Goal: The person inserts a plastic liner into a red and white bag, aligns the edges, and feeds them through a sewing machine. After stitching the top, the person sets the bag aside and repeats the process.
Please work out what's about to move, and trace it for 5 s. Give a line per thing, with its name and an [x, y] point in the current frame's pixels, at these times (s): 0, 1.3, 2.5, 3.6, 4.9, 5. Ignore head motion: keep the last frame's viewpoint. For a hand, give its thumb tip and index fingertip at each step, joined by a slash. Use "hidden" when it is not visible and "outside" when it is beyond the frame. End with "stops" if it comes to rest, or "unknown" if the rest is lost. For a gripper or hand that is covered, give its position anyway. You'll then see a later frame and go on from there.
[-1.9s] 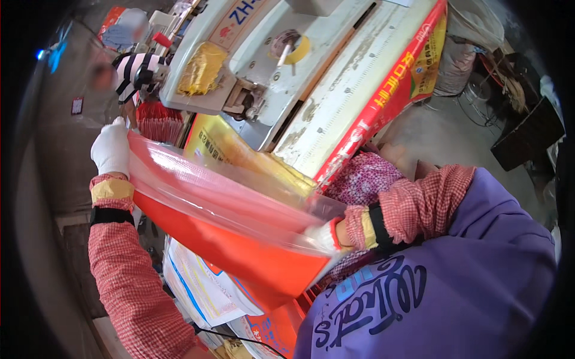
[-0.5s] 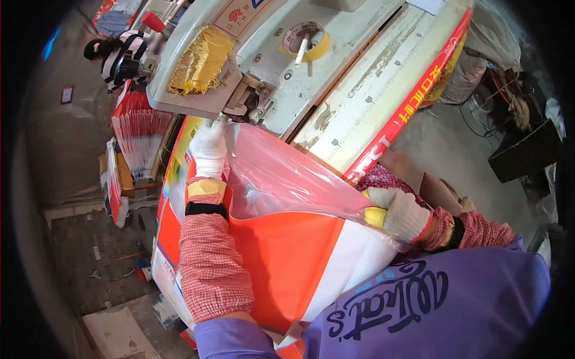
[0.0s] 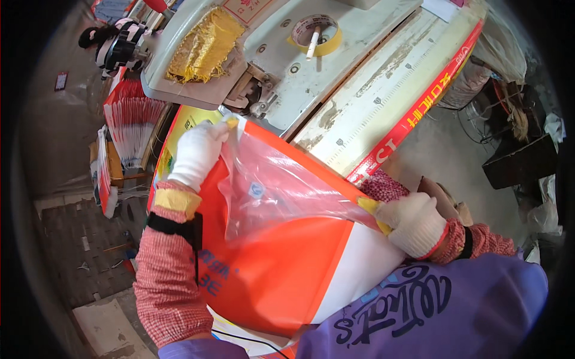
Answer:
red and white bag with plastic liner: [274, 260] [221, 206] [204, 205] [196, 182] [229, 215] [220, 209]
left hand: [224, 133]/[226, 127] [243, 319]/[226, 316] [315, 314]/[294, 312] [317, 263]/[305, 250] [376, 283]/[376, 277] [377, 271]/[379, 261]
right hand: [373, 222]/[380, 215] [270, 157]/[264, 150] [253, 171]/[251, 167] [252, 158]/[254, 158] [270, 144]/[270, 148] [267, 146]/[258, 159]

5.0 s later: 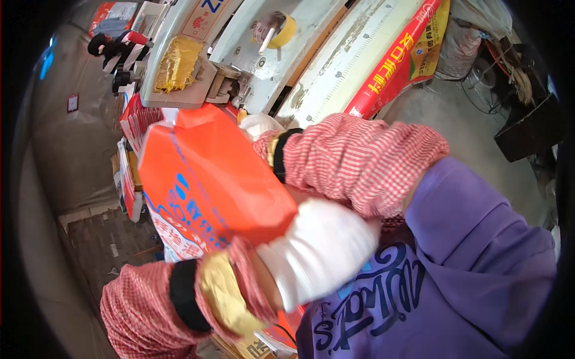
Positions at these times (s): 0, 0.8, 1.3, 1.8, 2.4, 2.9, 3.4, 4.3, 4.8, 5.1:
red and white bag with plastic liner: [207, 184] [170, 190] [155, 177] [137, 211] [178, 196] [232, 273] [221, 271] [213, 268] [239, 334] [294, 321]
left hand: [345, 236]/[349, 226] [302, 201]/[300, 199] [208, 120]/[205, 124] [125, 269]/[105, 266] [196, 250]/[197, 246] [203, 303]/[206, 300] [300, 309]/[278, 311] [277, 305]/[280, 289] outside [362, 322]/[365, 320]
right hand: [253, 132]/[246, 144] [249, 135]/[251, 127] [237, 152]/[228, 126] [204, 204]/[204, 199] [245, 190]/[237, 186] [265, 228]/[262, 225] [225, 231]/[223, 227] [226, 176]/[221, 168] [246, 262]/[235, 260] [283, 266]/[288, 259]

